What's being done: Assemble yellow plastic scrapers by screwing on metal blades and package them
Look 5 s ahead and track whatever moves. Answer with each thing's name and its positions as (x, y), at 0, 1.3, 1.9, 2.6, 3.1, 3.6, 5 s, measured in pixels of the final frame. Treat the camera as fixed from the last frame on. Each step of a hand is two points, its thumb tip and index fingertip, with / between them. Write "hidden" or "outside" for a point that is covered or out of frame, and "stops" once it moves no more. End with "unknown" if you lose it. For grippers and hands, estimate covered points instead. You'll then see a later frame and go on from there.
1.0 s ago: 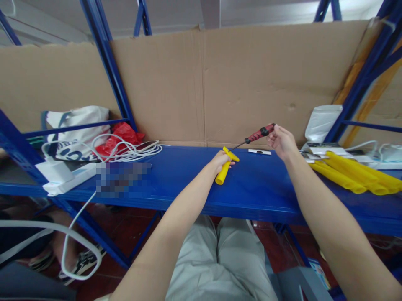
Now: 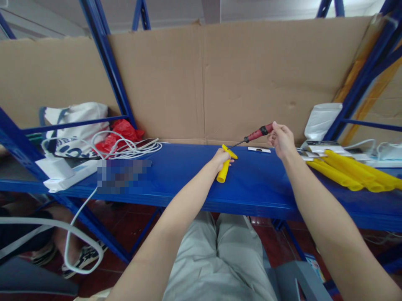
red and black screwdriver: (256, 134) (256, 133) (256, 135) (256, 136) (256, 136) (257, 139) (259, 143)
right hand: (271, 120)/(275, 128) (270, 121)/(273, 128) (271, 120)/(270, 127) (270, 121)/(272, 129) (269, 122)/(275, 131) (267, 123)/(276, 133) (274, 133)/(272, 142)

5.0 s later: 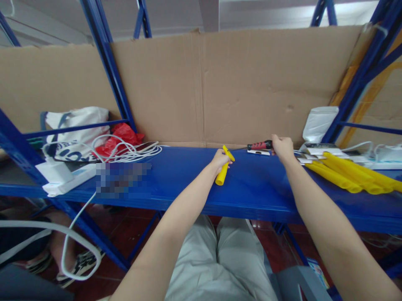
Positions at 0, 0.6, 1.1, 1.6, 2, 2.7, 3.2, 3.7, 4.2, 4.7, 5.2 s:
red and black screwdriver: (258, 145) (259, 146) (261, 154) (250, 156) (243, 156) stops
left hand: (230, 160)/(229, 152) (230, 161)/(229, 151) (227, 161)/(226, 149) (229, 160)/(229, 150) (229, 160)/(229, 150) (231, 162)/(234, 151) (232, 163)/(227, 151) (234, 165)/(223, 149) stops
right hand: (272, 136)/(271, 145) (273, 139)/(271, 145) (273, 148)/(273, 150) (260, 152)/(261, 154) (260, 158)/(257, 155) (266, 156)/(266, 157) (258, 153)/(270, 154) (259, 153)/(268, 153) (261, 151)/(269, 148) (256, 152)/(259, 150) (257, 152)/(264, 153)

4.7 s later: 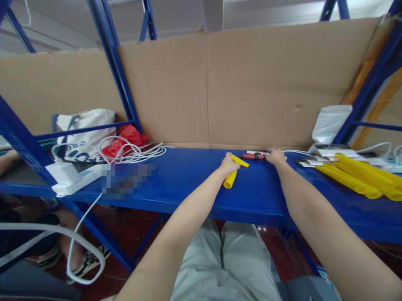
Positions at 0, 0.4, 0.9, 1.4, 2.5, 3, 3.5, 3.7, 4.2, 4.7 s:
yellow plastic scraper: (232, 173) (232, 173) (232, 173) (229, 167) (215, 153) (217, 151) (240, 160) (245, 163) (244, 165) (248, 167)
black and white card sleeve: (258, 152) (262, 153) (268, 152) (270, 147) (236, 148) (233, 148) (234, 144) (235, 144) (235, 145) (236, 148)
left hand: (240, 169)/(232, 153) (242, 168)/(234, 154) (241, 168)/(234, 155) (233, 159)/(226, 149) (213, 147)/(203, 145) (218, 145)/(210, 142) (223, 139)/(228, 139) (218, 136)/(229, 138) unknown
right hand: (262, 153)/(265, 151) (263, 154)/(271, 154) (268, 155)/(282, 153) (269, 143)/(273, 145) (245, 146)/(244, 146) (241, 149)/(239, 148) (242, 147)/(240, 146) (243, 146)/(243, 146) (243, 146)/(243, 145) (243, 149)/(244, 147)

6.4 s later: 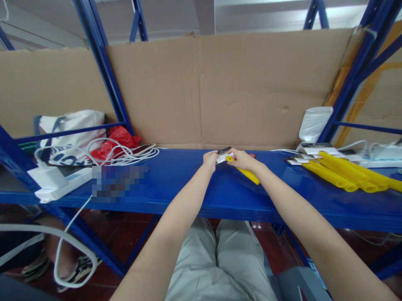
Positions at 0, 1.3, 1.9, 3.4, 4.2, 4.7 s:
yellow plastic scraper: (244, 171) (254, 163) (339, 163) (346, 168) (347, 164) (347, 164)
black and white card sleeve: (224, 155) (241, 137) (322, 134) (324, 148) (332, 148) (332, 148)
left hand: (221, 156)/(220, 148) (219, 150)/(216, 147) (221, 152)/(217, 148) (225, 157)/(222, 152) (175, 156)/(166, 148) (166, 157)/(158, 152)
right hand: (229, 162)/(227, 156) (242, 148)/(236, 146) (323, 145)/(318, 144) (330, 152)/(331, 149) (294, 151)/(293, 151) (296, 154)/(294, 153)

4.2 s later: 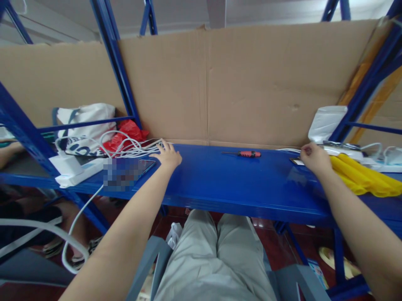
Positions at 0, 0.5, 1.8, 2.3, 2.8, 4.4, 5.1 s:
red and black screwdriver: (246, 154) (246, 154) (246, 154) (246, 155) (271, 158) (285, 156) (289, 158)
left hand: (181, 150)/(172, 142) (172, 151)/(164, 146) (216, 154)/(222, 153) (215, 154)/(221, 154) (213, 155)/(217, 155) stops
right hand: (301, 151)/(300, 151) (303, 153)/(301, 153) (260, 159)/(255, 151) (251, 158)/(249, 153) (273, 160)/(279, 166) (284, 160)/(294, 157) (337, 153)/(349, 150)

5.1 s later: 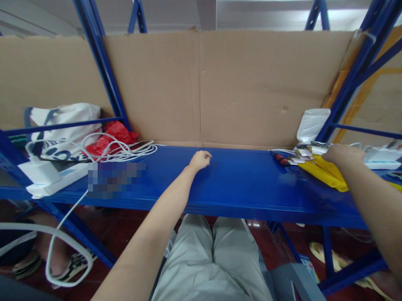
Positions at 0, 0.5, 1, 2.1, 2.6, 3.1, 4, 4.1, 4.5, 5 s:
yellow plastic scraper: hidden hidden (340, 162) (251, 159) (250, 161) (243, 163) (231, 153) (230, 153) (214, 151) (214, 151)
black and white card sleeve: (320, 148) (326, 148) (331, 148) (234, 142) (234, 145) (229, 146) (227, 150) (227, 149) (227, 155) (227, 154)
left hand: (206, 158)/(212, 158) (206, 158)/(211, 158) (207, 158)/(212, 158) (230, 144)/(232, 143) (231, 145)/(234, 147) (225, 144)/(231, 146) (208, 143)/(218, 143) (205, 144)/(216, 144) (209, 147)/(210, 145) (213, 149)/(210, 145)

